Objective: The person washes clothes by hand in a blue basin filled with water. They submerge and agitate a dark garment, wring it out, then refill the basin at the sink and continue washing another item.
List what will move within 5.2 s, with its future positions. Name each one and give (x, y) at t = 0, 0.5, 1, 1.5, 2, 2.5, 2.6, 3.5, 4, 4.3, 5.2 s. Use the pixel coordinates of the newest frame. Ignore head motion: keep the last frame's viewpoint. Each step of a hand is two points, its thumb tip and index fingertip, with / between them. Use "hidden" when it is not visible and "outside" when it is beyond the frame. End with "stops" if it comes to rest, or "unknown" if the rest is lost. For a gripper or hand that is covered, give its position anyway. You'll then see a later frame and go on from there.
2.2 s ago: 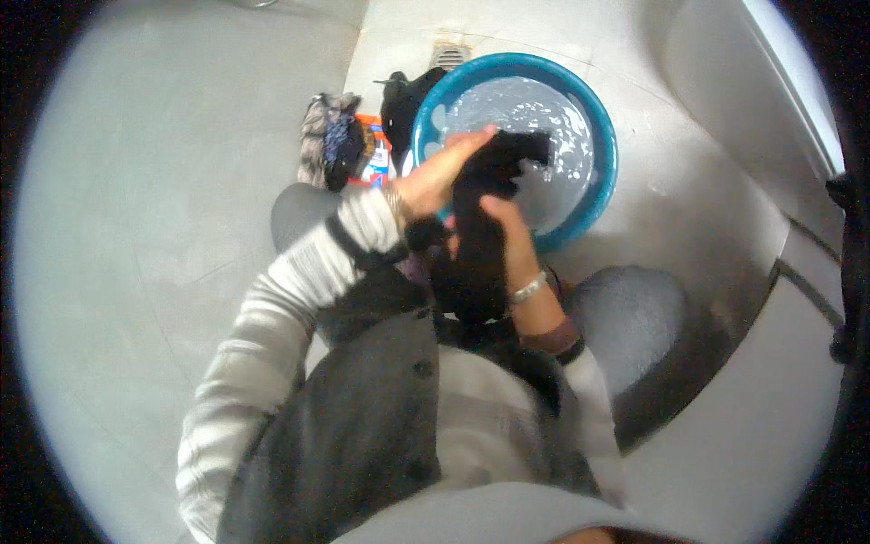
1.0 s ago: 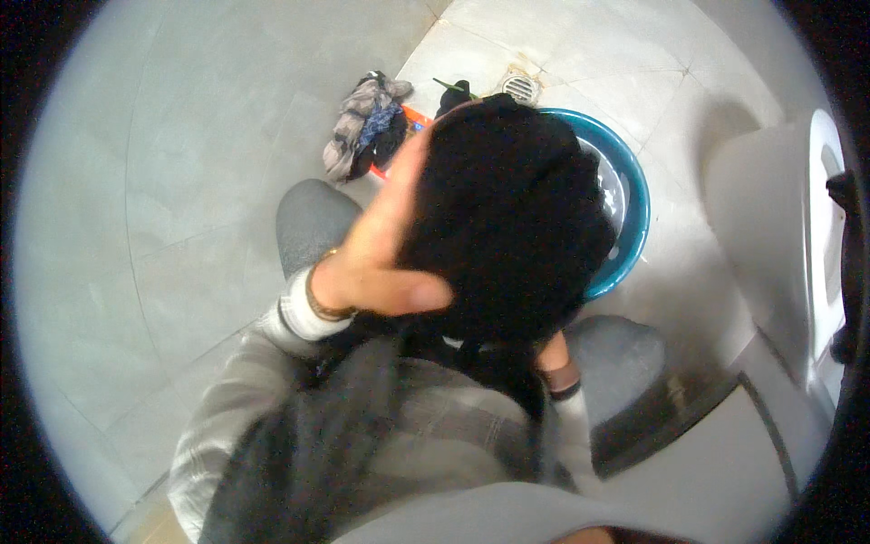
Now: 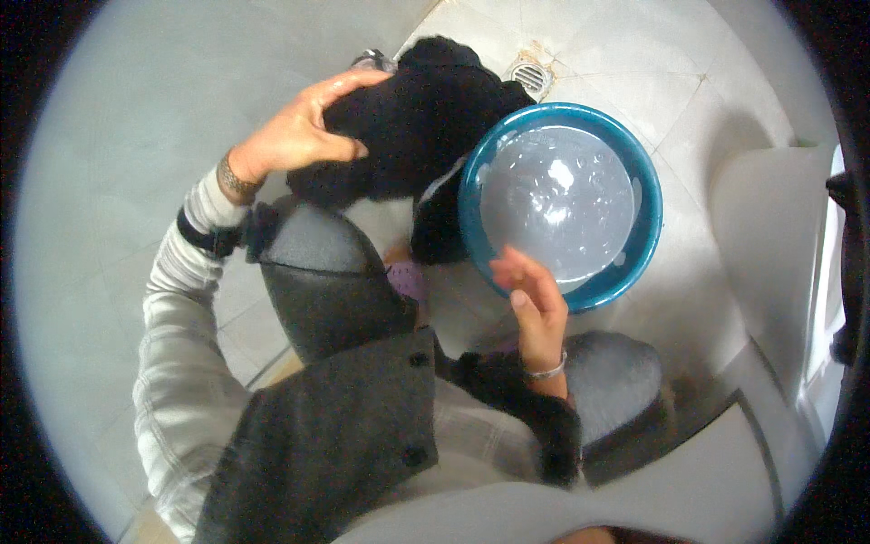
plain black garment: (401, 122) (409, 119) (396, 103) stops
black pants with white stripe and green drawstring: (446, 184) (446, 184) (446, 184) (446, 184) (458, 170) (456, 163) (456, 162) (403, 243) (531, 266) (523, 176) (517, 193)
left hand: (356, 145)/(390, 82) (381, 183)/(411, 143) (313, 186)/(325, 174) (446, 25)/(512, 48) (446, 254)/(445, 228) (452, 225)/(436, 215) (446, 220)/(431, 207) (301, 264)/(306, 112) (515, 232)/(540, 203) (497, 156)/(501, 121) (487, 202)/(521, 185)
right hand: (509, 290)/(510, 249) (531, 292)/(528, 262) (560, 298)/(554, 267) (638, 285)/(632, 264) (596, 325)/(595, 304) (581, 305)/(579, 288) (582, 308)/(580, 291) (576, 303)/(615, 231) (600, 274)/(614, 240) (583, 208)/(620, 174) (540, 235)/(547, 205)

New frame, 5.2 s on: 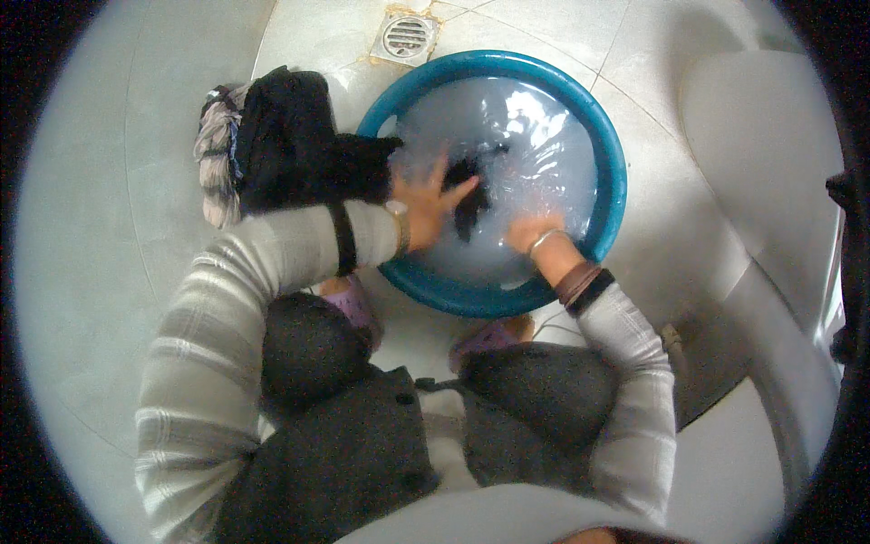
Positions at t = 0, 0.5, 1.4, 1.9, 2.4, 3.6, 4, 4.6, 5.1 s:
black pants with white stripe and green drawstring: (469, 193) (477, 188) (489, 212) (547, 247) (522, 195) (529, 223) (518, 217) (524, 209) (501, 212)
left hand: (438, 214)/(471, 183) (435, 219)/(461, 190) (414, 207)/(420, 179) (447, 204)/(456, 187) (498, 226)/(537, 174) (497, 142)/(536, 108) (437, 219)/(424, 164) (471, 203)/(462, 173) (477, 208)/(479, 191)
right hand: (506, 229)/(505, 191) (511, 217)/(521, 188) (533, 244)/(537, 237) (640, 302)/(636, 291) (530, 243)/(554, 170) (570, 162)/(569, 130) (555, 185)/(576, 168) (536, 243)/(549, 200) (509, 274)/(495, 259)

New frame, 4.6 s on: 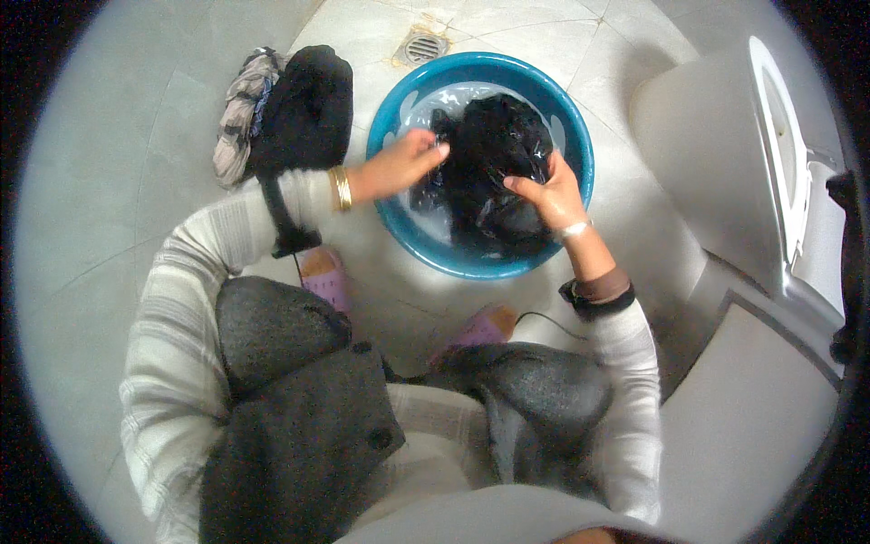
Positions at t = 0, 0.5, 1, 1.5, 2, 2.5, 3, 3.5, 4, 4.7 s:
black pants with white stripe and green drawstring: (492, 170) (471, 172) (476, 185) (471, 208) (476, 205) (473, 189) (507, 173) (500, 175) (484, 184) (473, 189)
left hand: (447, 150)/(437, 138) (454, 144)/(452, 149) (446, 205)/(481, 156) (437, 210)/(471, 180) (443, 198)/(469, 163) (437, 145)/(448, 132) (461, 128)/(489, 106) (413, 230)/(431, 218) (429, 229)/(444, 217) (444, 188)/(454, 181)
right hand: (507, 178)/(516, 148) (480, 223)/(468, 202) (467, 243)/(500, 167) (470, 238)/(487, 192) (488, 216)/(498, 168) (525, 184)/(533, 177) (630, 174)/(651, 185) (556, 184)/(565, 172) (490, 223)/(479, 168) (487, 218)/(489, 159)

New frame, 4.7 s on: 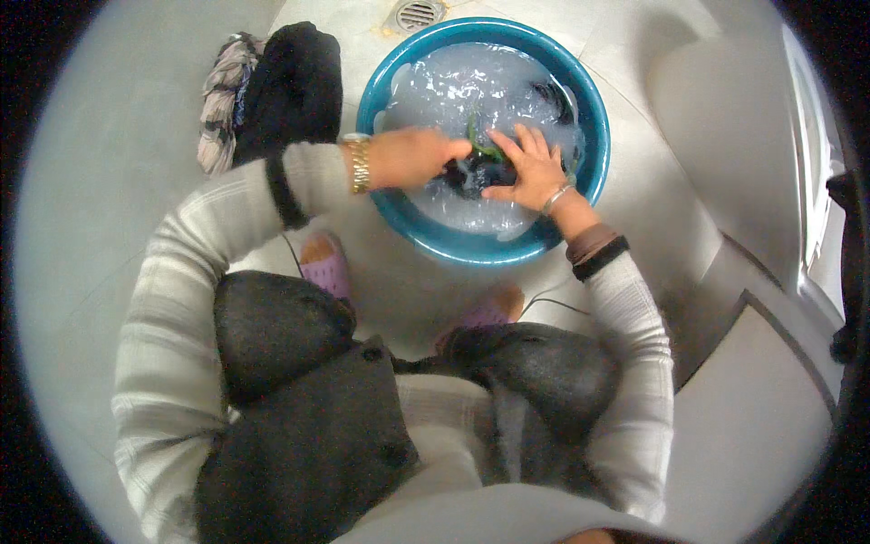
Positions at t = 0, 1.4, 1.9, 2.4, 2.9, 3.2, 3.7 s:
black pants with white stripe and green drawstring: (476, 166) (482, 148) (479, 152) (473, 170) (484, 161) (492, 144) (480, 183)
left hand: (444, 167)/(454, 159) (414, 114)/(406, 95) (440, 184)/(485, 120) (436, 173)/(451, 151) (420, 154)/(429, 114) (412, 113)/(438, 87) (433, 218)/(434, 197)
right hand: (492, 194)/(493, 132) (564, 162)/(577, 160) (479, 206)/(487, 129) (494, 198)/(493, 149) (541, 163)/(546, 125) (581, 165)/(581, 146) (503, 227)/(512, 192)

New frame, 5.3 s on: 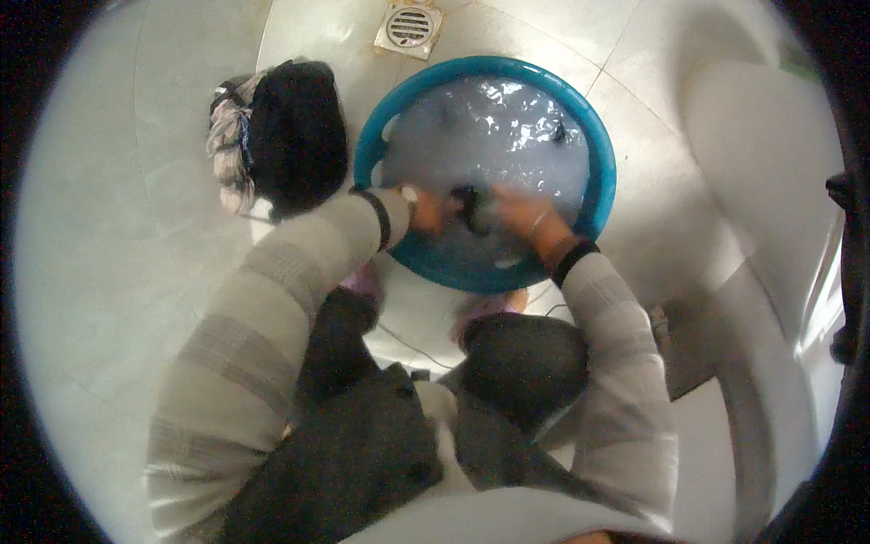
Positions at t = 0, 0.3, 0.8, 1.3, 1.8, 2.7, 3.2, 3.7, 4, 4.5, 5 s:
black pants with white stripe and green drawstring: (470, 207) (466, 199) (488, 234) (509, 355) (493, 468) (534, 484) (457, 522) (468, 391) (454, 399) (466, 328) (494, 183)
left hand: (452, 216)/(454, 198) (444, 211)/(452, 203) (446, 245)/(429, 208) (507, 442)/(514, 414) (435, 466)/(463, 414) (513, 430)/(526, 458) outside/(517, 535) (474, 468)/(413, 422) (480, 500)/(443, 456) (455, 421)/(427, 345) (463, 214)/(436, 134)
right hand: (490, 213)/(490, 192) (506, 219)/(503, 197) (528, 254)/(539, 235) (504, 415)/(513, 357) (509, 533)/(522, 510) outside/(641, 543) (574, 296)/(591, 272) (514, 457)/(438, 432) (501, 466)/(461, 439) (507, 371)/(470, 334) (492, 226)/(524, 206)

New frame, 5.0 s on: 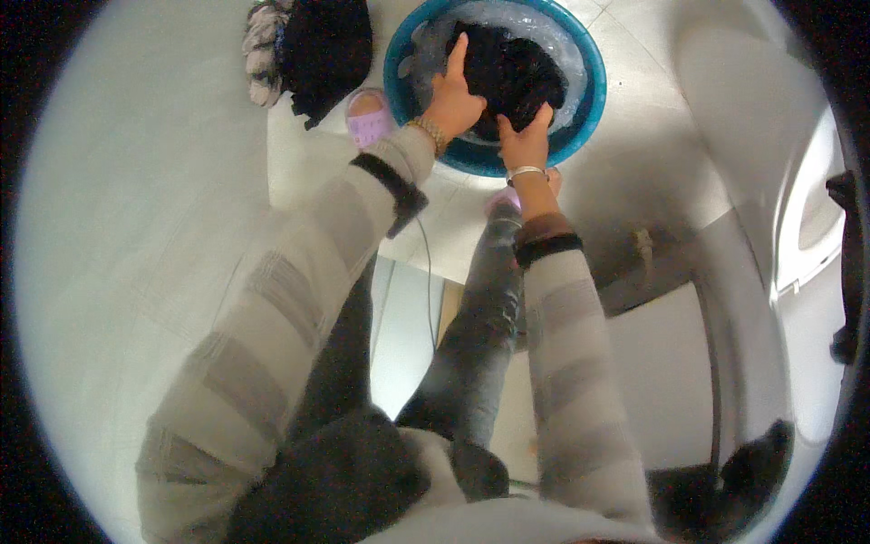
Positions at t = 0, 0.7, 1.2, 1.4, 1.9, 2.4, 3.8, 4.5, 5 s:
black pants with white stripe and green drawstring: (506, 79) (496, 88) (491, 137) (485, 130) (492, 115) (494, 268) (521, 239) (500, 147) (504, 160)
left hand: (478, 101)/(460, 36) (459, 73)/(461, 56) (457, 97)/(454, 97) (459, 84)/(459, 78) (497, 157)/(492, 127) (478, 399)/(481, 326) (516, 311)/(540, 285) (495, 195)/(489, 195) (508, 203)/(491, 203)
right hand: (502, 114)/(530, 102) (468, 103)/(474, 57) (486, 99)/(495, 78) (483, 100)/(497, 81) (549, 159)/(488, 143) (515, 338)/(464, 301) (538, 366)/(484, 342) (447, 267)/(494, 228) (485, 269)/(448, 255)

